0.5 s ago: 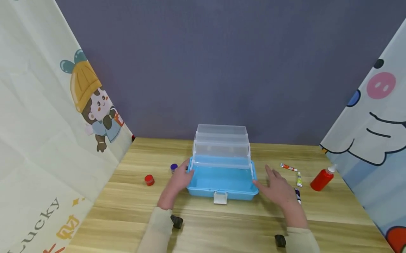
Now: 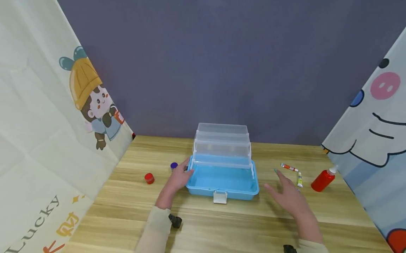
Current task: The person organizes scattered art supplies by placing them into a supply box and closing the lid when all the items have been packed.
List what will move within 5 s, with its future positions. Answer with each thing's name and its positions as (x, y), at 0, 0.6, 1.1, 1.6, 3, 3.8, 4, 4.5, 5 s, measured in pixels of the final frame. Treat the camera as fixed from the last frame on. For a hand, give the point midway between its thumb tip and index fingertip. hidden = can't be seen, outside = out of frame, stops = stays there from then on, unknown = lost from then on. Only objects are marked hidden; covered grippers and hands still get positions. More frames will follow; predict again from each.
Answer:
red squeeze bottle with white nozzle: (324, 181) (324, 181) (324, 181) (323, 178) (324, 173) (298, 162) (287, 159) (260, 160) (247, 161)
right hand: (275, 178) (311, 178) (335, 178) (333, 176) (332, 173) (302, 162) (290, 160) (264, 160) (250, 163)

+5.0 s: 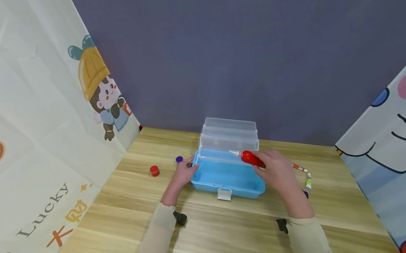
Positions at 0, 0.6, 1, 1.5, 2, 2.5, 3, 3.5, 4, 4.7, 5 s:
red squeeze bottle with white nozzle: (252, 160) (236, 162) (229, 164) (225, 167) (224, 168) (223, 180) stops
right hand: (256, 161) (239, 165) (232, 166) (228, 170) (228, 171) (231, 167) (238, 167) (257, 165) (278, 168) (301, 171) (306, 171)

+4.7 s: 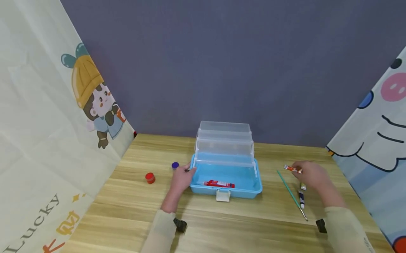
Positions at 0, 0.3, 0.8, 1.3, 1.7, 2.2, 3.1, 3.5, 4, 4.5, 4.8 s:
orange paint tube: (292, 169) (292, 169) (292, 168) (292, 168) (292, 168) (289, 164) (261, 155) (250, 151) (241, 151) stops
right hand: (296, 172) (301, 173) (303, 174) (301, 174) (300, 174) (297, 168) (270, 158) (259, 154) (250, 154) stops

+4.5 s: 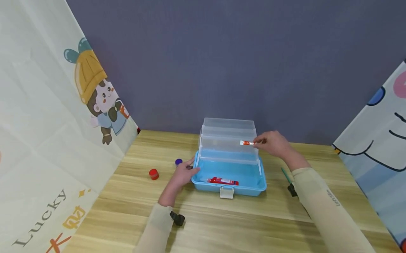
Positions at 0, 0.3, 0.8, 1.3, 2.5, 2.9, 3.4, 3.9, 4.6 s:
orange paint tube: (248, 143) (246, 142) (245, 153) stops
yellow-green paint tube: (308, 177) (308, 177) (308, 177) (308, 177) (308, 177) (308, 184) (306, 178) (303, 173) (285, 156)
right hand: (256, 146) (254, 145) (259, 143) (287, 150) (316, 178) (313, 179) (315, 182) (312, 177) (294, 159)

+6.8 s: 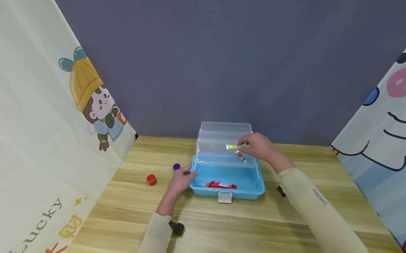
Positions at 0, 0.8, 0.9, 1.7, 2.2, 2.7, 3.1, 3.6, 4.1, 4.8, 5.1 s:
yellow-green paint tube: (233, 147) (229, 161) stops
dark purple paint tube: (305, 200) (305, 200) (305, 200) (305, 200) (305, 200) (305, 200) (305, 200) (305, 199) (302, 197) (301, 189) (294, 176)
right hand: (240, 150) (243, 150) (246, 150) (284, 166) (299, 176) (309, 189) (311, 198) (307, 202) (310, 205) (309, 195) (302, 183)

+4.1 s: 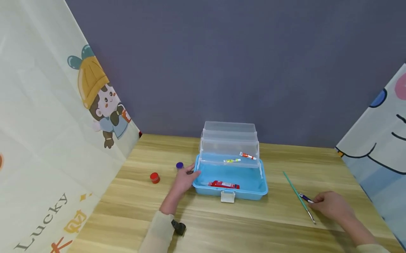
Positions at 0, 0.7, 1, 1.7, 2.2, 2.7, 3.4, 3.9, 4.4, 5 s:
dark purple paint tube: (305, 198) (305, 190) (297, 177) (276, 159) (259, 150) (243, 146) (231, 148) (229, 148) (232, 156) (232, 156)
right hand: (314, 207) (313, 197) (305, 184) (284, 165) (268, 154) (251, 150) (239, 151) (237, 151) (238, 147) (252, 151)

